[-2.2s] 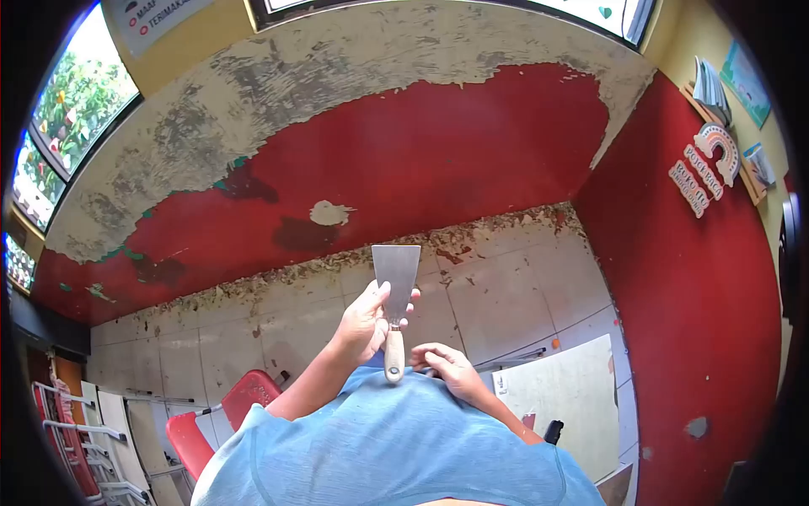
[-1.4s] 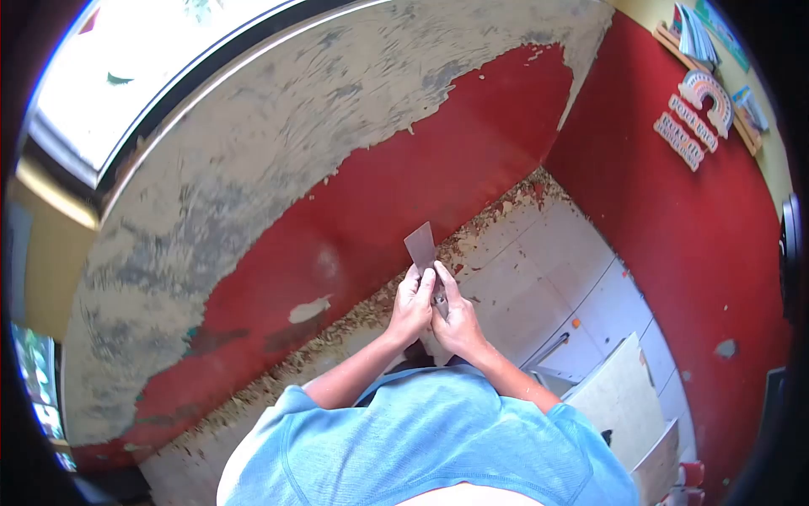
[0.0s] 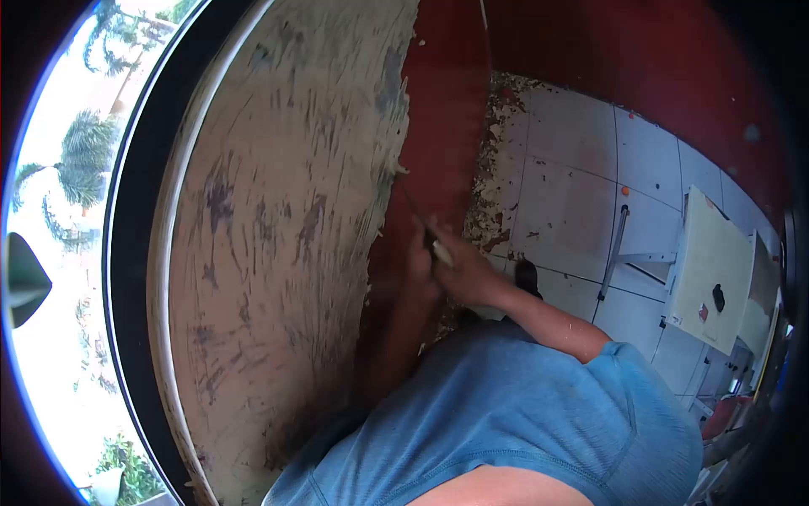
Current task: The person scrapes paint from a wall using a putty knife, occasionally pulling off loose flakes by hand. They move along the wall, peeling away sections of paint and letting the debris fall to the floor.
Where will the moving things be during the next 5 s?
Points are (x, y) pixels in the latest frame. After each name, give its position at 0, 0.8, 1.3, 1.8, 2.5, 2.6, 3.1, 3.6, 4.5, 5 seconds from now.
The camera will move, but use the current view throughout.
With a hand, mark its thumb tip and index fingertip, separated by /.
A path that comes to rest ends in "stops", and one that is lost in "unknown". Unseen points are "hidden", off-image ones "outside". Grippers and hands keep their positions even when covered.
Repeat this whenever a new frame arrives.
putty knife with wooden handle: (423, 226) (419, 200) (418, 218) (422, 208) (421, 206) (416, 190) (415, 197) (424, 174) (429, 124) (425, 118)
left hand: (412, 219)/(433, 216) (407, 198)/(426, 197) (413, 214)/(430, 210) (413, 207)/(434, 204) (416, 205)/(433, 202) (412, 193)/(426, 190) (410, 200)/(426, 196) (412, 171)/(432, 168) (428, 124)/(442, 123) (415, 120)/(435, 115)
right hand: (440, 262)/(427, 213) (438, 244)/(424, 198) (446, 254)/(432, 205) (445, 254)/(430, 203) (451, 248)/(433, 199) (443, 241)/(430, 195) (443, 247)/(427, 199) (446, 223)/(429, 173) (460, 164)/(438, 117) (461, 154)/(432, 112)

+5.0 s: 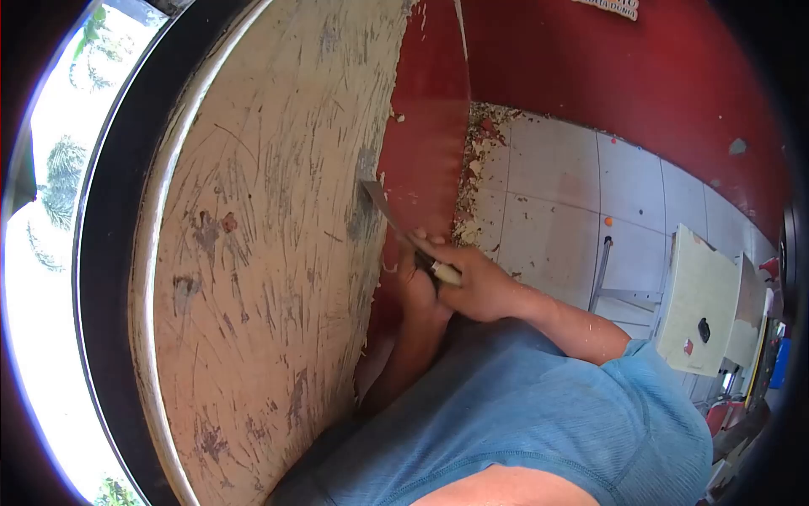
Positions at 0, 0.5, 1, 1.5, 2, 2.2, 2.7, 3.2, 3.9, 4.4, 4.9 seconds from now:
putty knife with wooden handle: (406, 239) (414, 242) (420, 235) (410, 213) (414, 224) (419, 207) (412, 164) (435, 152) (413, 255) (420, 230) (409, 218)
left hand: (394, 238)/(417, 232) (417, 232)/(434, 228) (410, 231)/(433, 227) (397, 213)/(420, 211) (399, 211)/(426, 210) (405, 202)/(428, 204) (401, 166)/(423, 165) (429, 153)/(448, 150) (398, 245)/(419, 247) (401, 217)/(421, 219) (387, 203)/(406, 209)
right hand: (447, 285)/(415, 233) (458, 294)/(427, 238) (458, 285)/(430, 233) (451, 273)/(422, 220) (450, 270)/(424, 217) (451, 271)/(429, 216) (443, 222)/(424, 167) (458, 196)/(442, 149) (427, 300)/(419, 263) (442, 285)/(435, 270) (438, 261)/(426, 243)

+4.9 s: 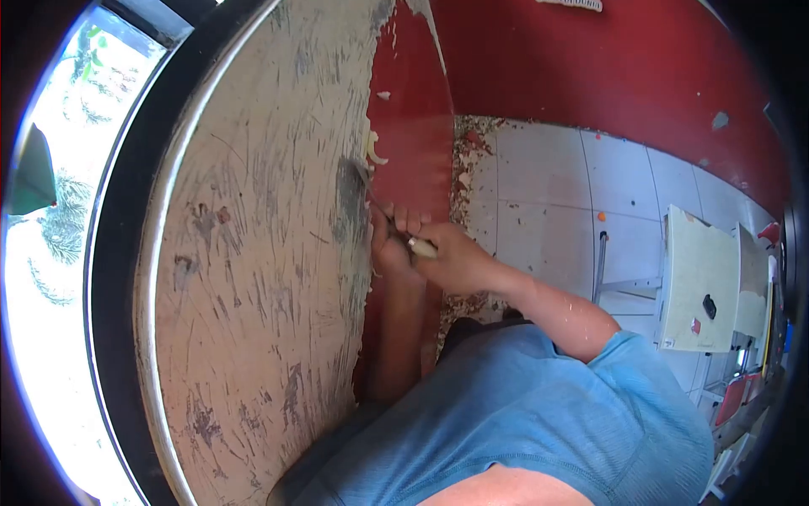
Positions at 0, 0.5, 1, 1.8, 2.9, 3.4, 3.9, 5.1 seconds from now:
putty knife with wooden handle: (391, 219) (398, 214) (403, 167) (398, 262) (405, 212) (391, 177) (428, 233) (391, 139)
left hand: (370, 207)/(387, 211) (372, 195)/(394, 201) (384, 151)/(403, 158) (384, 260)/(403, 251) (388, 202)/(402, 195) (380, 169)/(393, 164) (414, 219)/(437, 209) (390, 151)/(401, 149)
right hand: (421, 256)/(409, 242) (424, 245)/(405, 216) (420, 210)/(404, 176) (415, 308)/(407, 274) (425, 249)/(403, 214) (410, 209)/(391, 178) (431, 243)/(425, 212) (428, 156)/(415, 158)

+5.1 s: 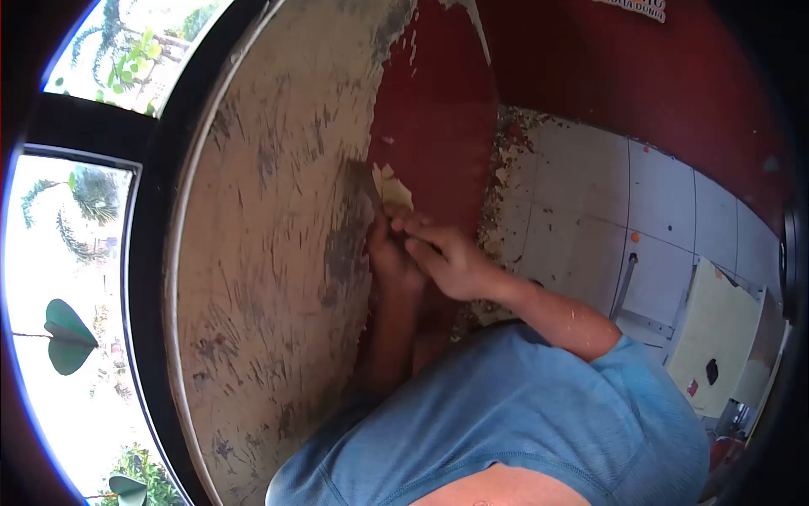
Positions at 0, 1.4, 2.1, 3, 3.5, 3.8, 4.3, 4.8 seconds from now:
putty knife with wooden handle: (382, 213) (404, 191) (496, 212) (379, 225) (388, 217) (396, 205) (407, 148) (389, 185)
left hand: (384, 218)/(394, 220) (392, 172)/(410, 178) (484, 199)/(503, 207) (381, 220)/(381, 223) (383, 203)/(388, 207) (387, 178)/(395, 187) (397, 132)/(406, 140) (385, 170)/(389, 172)
right hand: (413, 243)/(403, 238) (429, 207)/(415, 192) (519, 227)/(509, 232) (409, 269)/(396, 246) (421, 259)/(414, 244) (417, 235)/(409, 213) (426, 180)/(412, 154) (418, 213)/(410, 202)

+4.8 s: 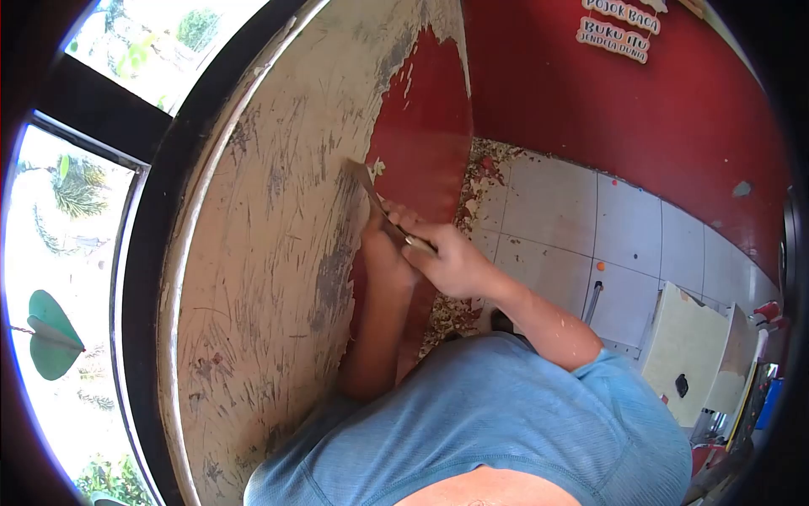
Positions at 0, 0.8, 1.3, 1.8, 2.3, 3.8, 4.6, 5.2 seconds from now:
putty knife with wooden handle: (384, 215) (391, 208) (393, 181) (392, 168) (405, 161) hidden (549, 108) (567, 133)
large cream paint flake: hidden hidden hidden hidden hidden (385, 204) (373, 220) hidden
left hand: (379, 199)/(384, 202) (376, 191)/(392, 198) (382, 176)/(391, 182) (386, 160)/(393, 165) (400, 147)/(409, 146) (378, 151)/(380, 146) (391, 208)/(388, 225) (505, 169)/(477, 172)
right hand: (413, 243)/(404, 233) (427, 239)/(412, 212) (425, 219)/(405, 188) (431, 195)/(411, 171) (439, 176)/(423, 149) (586, 210)/(585, 209) (549, 114)/(543, 110) (605, 153)/(605, 156)

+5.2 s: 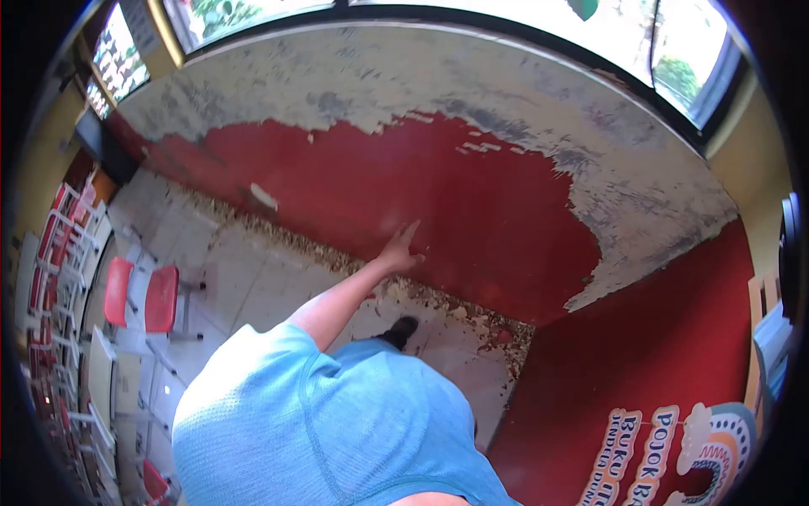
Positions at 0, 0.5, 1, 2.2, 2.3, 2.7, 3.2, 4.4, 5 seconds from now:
putty knife with wooden handle: (498, 390) (470, 401) (345, 242) (349, 137) (347, 136) (352, 133) (347, 133) (360, 127) (362, 128)
left hand: (421, 254)/(416, 225) (440, 293)/(449, 281) (326, 201)/(337, 216) (352, 139)/(348, 138) (354, 136)/(350, 136) (357, 134)/(353, 135) (354, 136)/(349, 135) (366, 128)/(360, 130) (371, 129)/(365, 130)
right hand: (472, 439)/(470, 441) (471, 391)/(465, 398) (349, 238)/(346, 238) (327, 146)/(320, 153) (330, 141)/(320, 149) (335, 140)/(328, 147) (330, 140)/(323, 148) (342, 137)/(328, 146) (345, 138)/(331, 146)

